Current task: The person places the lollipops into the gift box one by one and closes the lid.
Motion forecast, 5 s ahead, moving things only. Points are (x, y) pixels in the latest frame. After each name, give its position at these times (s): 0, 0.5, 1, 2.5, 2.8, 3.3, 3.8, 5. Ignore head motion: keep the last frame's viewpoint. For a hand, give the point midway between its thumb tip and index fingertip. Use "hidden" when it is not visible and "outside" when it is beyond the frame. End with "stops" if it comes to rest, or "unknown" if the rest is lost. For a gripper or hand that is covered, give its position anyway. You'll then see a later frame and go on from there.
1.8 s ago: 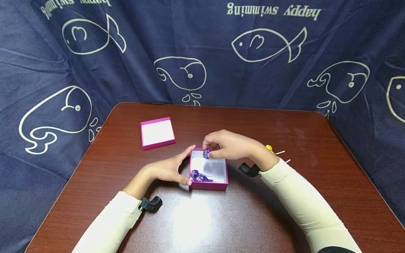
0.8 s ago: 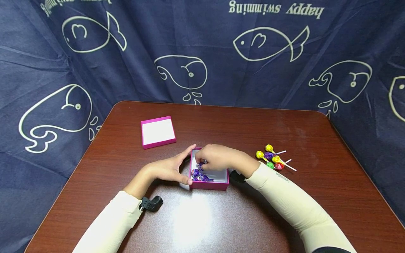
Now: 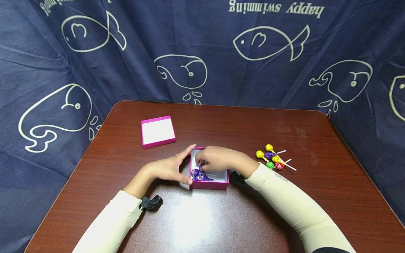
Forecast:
green lollipop: (270, 165) (270, 165) (270, 165) (270, 165) (269, 165) (269, 165) (269, 164) (248, 154)
right hand: (205, 168) (206, 165) (225, 149) (274, 161) (274, 165) (272, 166) (272, 165) (253, 154)

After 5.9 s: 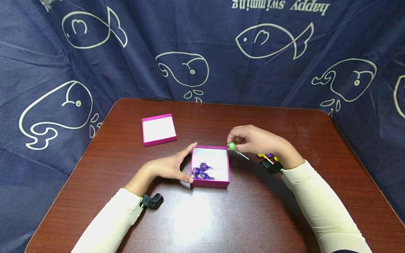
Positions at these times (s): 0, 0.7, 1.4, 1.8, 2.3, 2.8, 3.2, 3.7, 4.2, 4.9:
green lollipop: (232, 146) (221, 144) (208, 150) (203, 154) (201, 158) (199, 160) stops
right hand: (237, 147) (225, 144) (212, 151) (206, 156) (204, 159) (203, 161) (203, 161) (204, 161) (209, 161) (207, 163)

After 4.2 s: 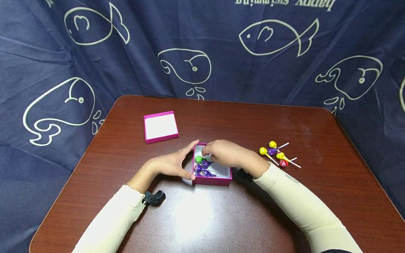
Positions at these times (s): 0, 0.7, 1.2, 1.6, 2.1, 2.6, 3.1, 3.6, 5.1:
right hand: (211, 158) (209, 161) (212, 161) (211, 160) (211, 161) (218, 151) (246, 138) (259, 143) (264, 152)

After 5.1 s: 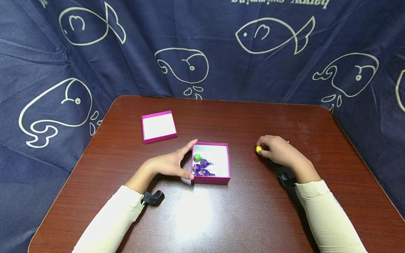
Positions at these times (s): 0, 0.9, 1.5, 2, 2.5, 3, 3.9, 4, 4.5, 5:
yellow lollipop: (259, 149) (245, 141) (231, 140) (218, 142) (209, 148) (206, 150) (206, 155) stops
right hand: (262, 150) (248, 142) (235, 141) (223, 143) (213, 149) (210, 152) (211, 156) stops

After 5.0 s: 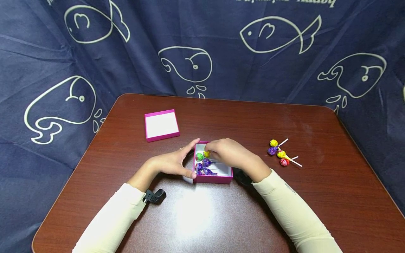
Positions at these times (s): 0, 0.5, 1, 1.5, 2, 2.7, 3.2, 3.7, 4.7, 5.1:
right hand: (213, 155) (211, 156) (210, 157) (208, 158) (211, 158) (211, 157) (212, 161) (212, 164) (224, 149) (252, 140)

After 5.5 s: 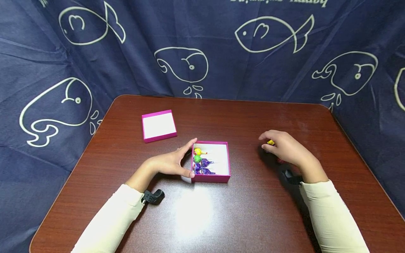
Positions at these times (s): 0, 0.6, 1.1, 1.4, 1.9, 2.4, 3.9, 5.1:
purple lollipop: (269, 149) (269, 149) (269, 149) (266, 146) (247, 142) (225, 141) (206, 154) (206, 155)
right hand: (265, 143) (274, 149) (272, 150) (269, 149) (250, 145) (227, 143) (210, 156) (253, 139)

